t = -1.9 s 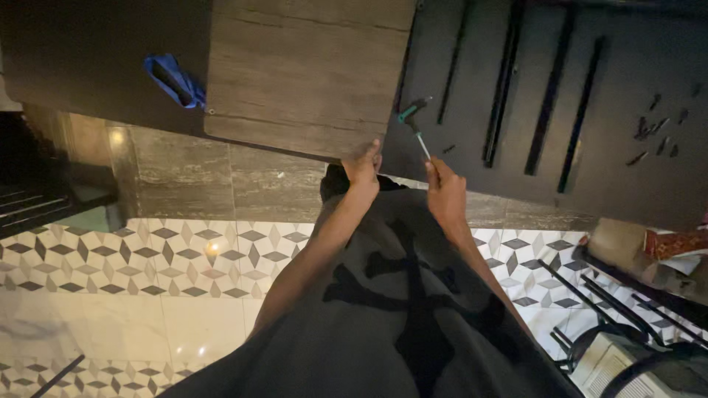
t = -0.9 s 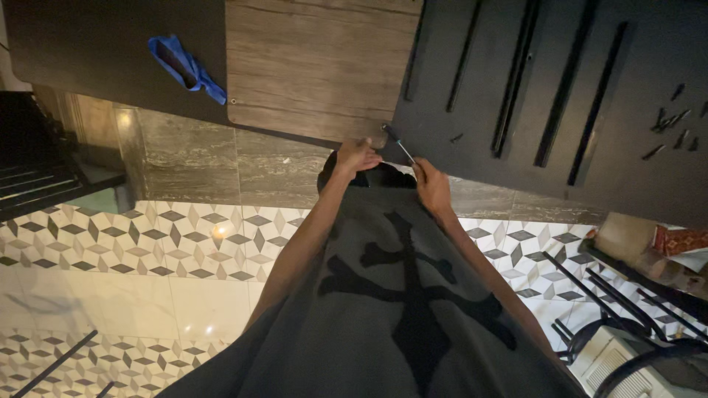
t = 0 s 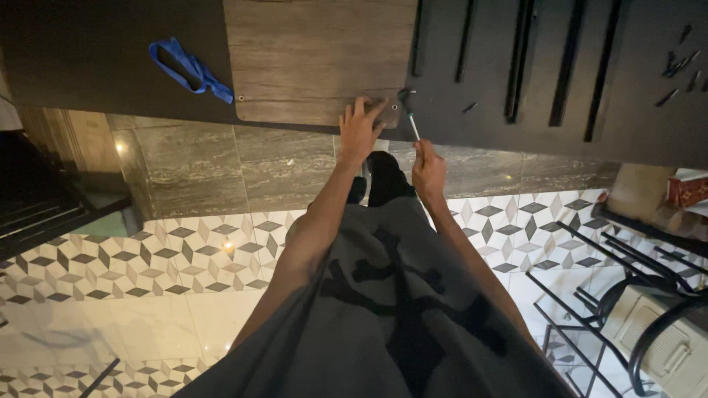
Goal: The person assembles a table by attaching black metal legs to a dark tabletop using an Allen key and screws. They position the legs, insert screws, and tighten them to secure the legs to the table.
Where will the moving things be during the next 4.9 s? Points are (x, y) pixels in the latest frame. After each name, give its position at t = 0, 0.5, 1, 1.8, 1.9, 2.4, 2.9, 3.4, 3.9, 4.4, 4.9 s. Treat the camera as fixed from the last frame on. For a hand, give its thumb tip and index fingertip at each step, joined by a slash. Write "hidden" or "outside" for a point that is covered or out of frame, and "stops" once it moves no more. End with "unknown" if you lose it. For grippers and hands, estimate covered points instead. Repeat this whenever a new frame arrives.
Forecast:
teal-handled Allen key: (410, 114) (405, 130) (414, 124) (421, 131) (402, 143) (403, 131) (425, 133) (428, 126) (465, 32) outside outside
left hand: (382, 127)/(386, 100) (380, 125)/(382, 103) (380, 125)/(382, 100) (381, 125)/(384, 100) (381, 127)/(384, 100) (381, 124)/(382, 100) (380, 129)/(385, 106) (381, 128)/(389, 105) (388, 119)/(390, 104) (396, 29)/outside (396, 24)/outside
right hand: (419, 145)/(417, 145) (420, 151)/(417, 146) (420, 150)/(418, 147) (423, 150)/(424, 142) (413, 154)/(410, 150) (411, 146)/(412, 146) (423, 151)/(420, 146) (422, 152)/(419, 148) (444, 90)/(442, 88) (433, 78)/(435, 70) (410, 70)/(419, 67)

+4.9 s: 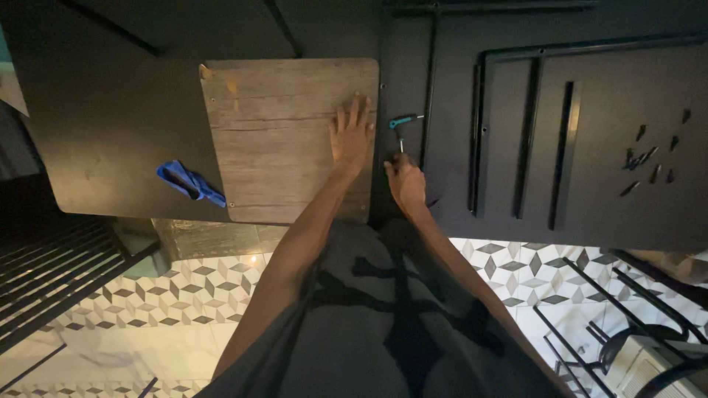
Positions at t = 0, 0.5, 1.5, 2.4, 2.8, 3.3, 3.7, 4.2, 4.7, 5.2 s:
teal-handled Allen key: (398, 133) (478, 126) stops
square wood-grain tabletop: (292, 139) (292, 139) (292, 139) (330, 128) (362, 124) (383, 111) (394, 104) (396, 117) (386, 111) (386, 111)
black metal leg frame: (428, 86) (428, 86) (387, 79) (463, 118) (468, 121) (476, 126) (475, 110) (442, 85) (365, 77) (355, 71)
left hand: (373, 124)/(367, 98) (358, 151)/(354, 142) (325, 145)/(317, 158) (280, 159)/(243, 137) (315, 155)/(276, 134) (335, 148)/(299, 125) (346, 141)/(315, 118) (343, 134)/(340, 129) (342, 176)/(350, 168) (339, 173)/(342, 174)
right hand: (387, 164)/(396, 159) (381, 140)/(400, 128) (360, 205)/(395, 185) (396, 197)/(393, 185) (413, 197)/(414, 183) (431, 188)/(436, 174) (436, 167)/(441, 154) (421, 138)/(428, 130) (346, 123)/(354, 111) (356, 128)/(354, 129)

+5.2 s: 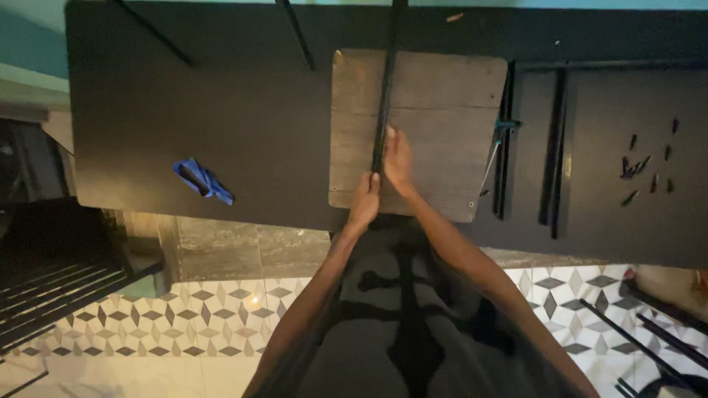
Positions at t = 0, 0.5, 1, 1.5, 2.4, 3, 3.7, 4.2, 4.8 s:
teal-handled Allen key: (497, 146) (497, 146) (497, 146) (497, 146) (497, 146) (497, 146) (528, 126) (533, 133) (533, 133)
black metal leg frame: (385, 94) (363, 80) (336, 86) (349, 79) (353, 59) (355, 59) (356, 62) (351, 70) (350, 67)
black screw: (483, 192) (483, 192) (483, 192) (483, 192) hidden hidden hidden hidden (498, 177)
left hand: (374, 173)/(376, 177) (353, 160)/(360, 170) (334, 155)/(339, 166) (337, 131)/(327, 120) (337, 116)/(345, 122) (344, 118)/(351, 121) (345, 119)/(353, 120) (342, 121)/(350, 125) (343, 115)/(351, 120)
right hand: (391, 134)/(388, 137) (351, 177)/(365, 141) (340, 160)/(349, 130) (331, 158)/(341, 148) (341, 161)/(361, 133) (466, 140)/(488, 129) (508, 154)/(520, 155) (507, 158)/(518, 159) (490, 184)/(495, 172)

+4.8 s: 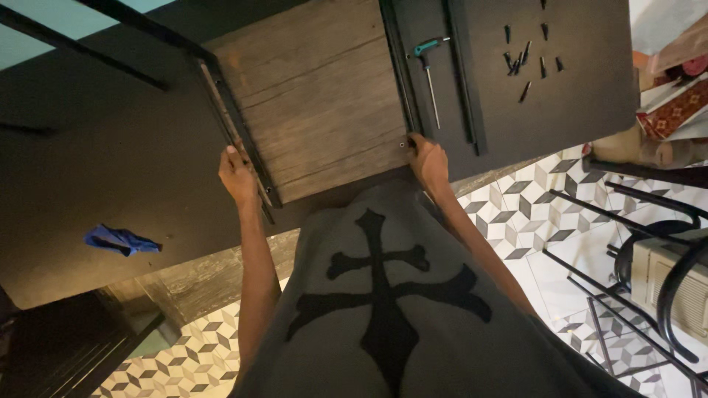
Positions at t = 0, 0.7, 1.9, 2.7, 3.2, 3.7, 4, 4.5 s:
black metal leg frame: (215, 94) (218, 83) (290, 62) (404, 59) (405, 65) (407, 69) stops
black screw: (410, 142) (464, 111) (491, 129) hidden hidden hidden hidden hidden
handful of black screws: (515, 63) (515, 63) (515, 63) (541, 80) (524, 96) (496, 102) (506, 97) (512, 97)
left hand: (232, 145)/(246, 144) (227, 142)/(243, 146) (293, 119)/(303, 119) (413, 117)/(415, 119) (418, 120)/(421, 120) stops
right hand: (411, 147)/(411, 134) (463, 109)/(467, 105) (479, 131)/(493, 125) (513, 87)/(521, 91) (507, 98)/(506, 96) (483, 103)/(482, 106) (488, 107)/(489, 98) (491, 110)/(494, 96)

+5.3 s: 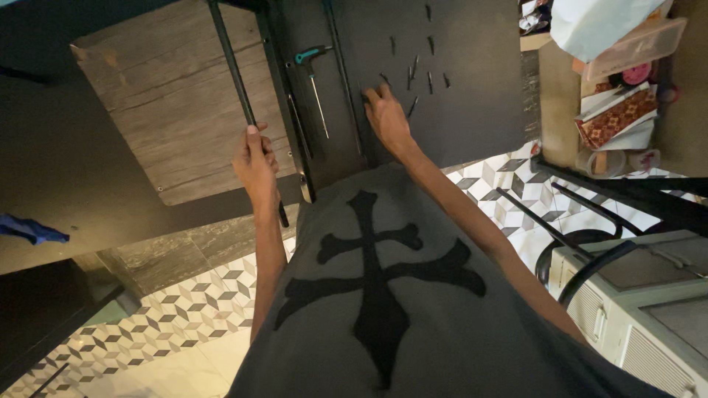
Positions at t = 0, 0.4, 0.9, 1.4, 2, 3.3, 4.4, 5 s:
black metal leg frame: (236, 69) (235, 67) (234, 71) (236, 70) (239, 70) (233, 77) (210, 87) (96, 155)
handful of black screws: (368, 97) (373, 96) (381, 102) (408, 107) (446, 86) (425, 16) (408, 83) (248, 147)
left hand: (252, 128)/(267, 127) (253, 128)/(267, 126) (252, 128)/(266, 128) (254, 128)/(269, 128) (255, 127)/(268, 128) (252, 135)/(267, 133) (230, 147)/(247, 145) (118, 204)/(140, 196)
right hand: (368, 105)/(365, 91) (374, 105)/(375, 91) (378, 109)/(383, 99) (409, 96)/(405, 100) (452, 78)/(449, 82) (421, 13)/(426, 9) (448, 64)/(413, 60) (254, 140)/(251, 132)

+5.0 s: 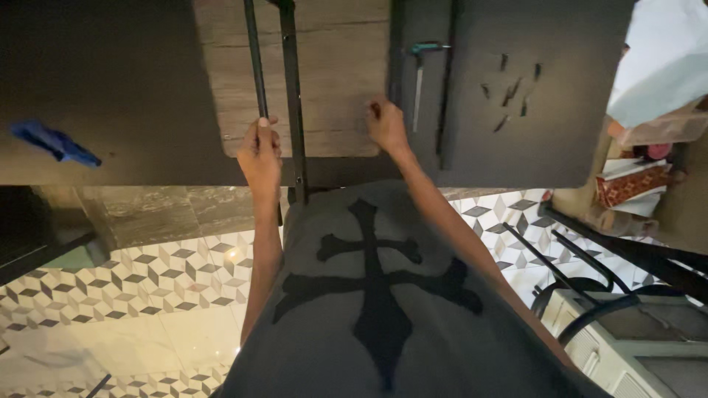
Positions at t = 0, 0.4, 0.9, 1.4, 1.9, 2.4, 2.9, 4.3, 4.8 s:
black metal leg frame: (261, 64) (173, 64) (148, 52) (155, 41) (165, 44) (172, 46) (172, 45) (178, 45) (179, 40)
handful of black screws: (375, 109) (302, 78) (295, 78) (307, 82) (292, 77) (275, 77) (270, 64) stops
left hand: (262, 120)/(276, 120) (171, 114)/(193, 114) (144, 84)/(167, 86) (153, 64)/(173, 66) (157, 56)/(180, 57) (166, 57)/(186, 58) (168, 55)/(184, 53) (180, 56)/(193, 58) (180, 55)/(194, 56)
right hand: (370, 106)/(369, 98) (312, 92)/(304, 79) (309, 91)/(304, 71) (325, 90)/(333, 76) (315, 84)/(316, 76) (289, 83)/(292, 75) (207, 117)/(205, 107) (232, 122)/(238, 121) (237, 125)/(240, 123)

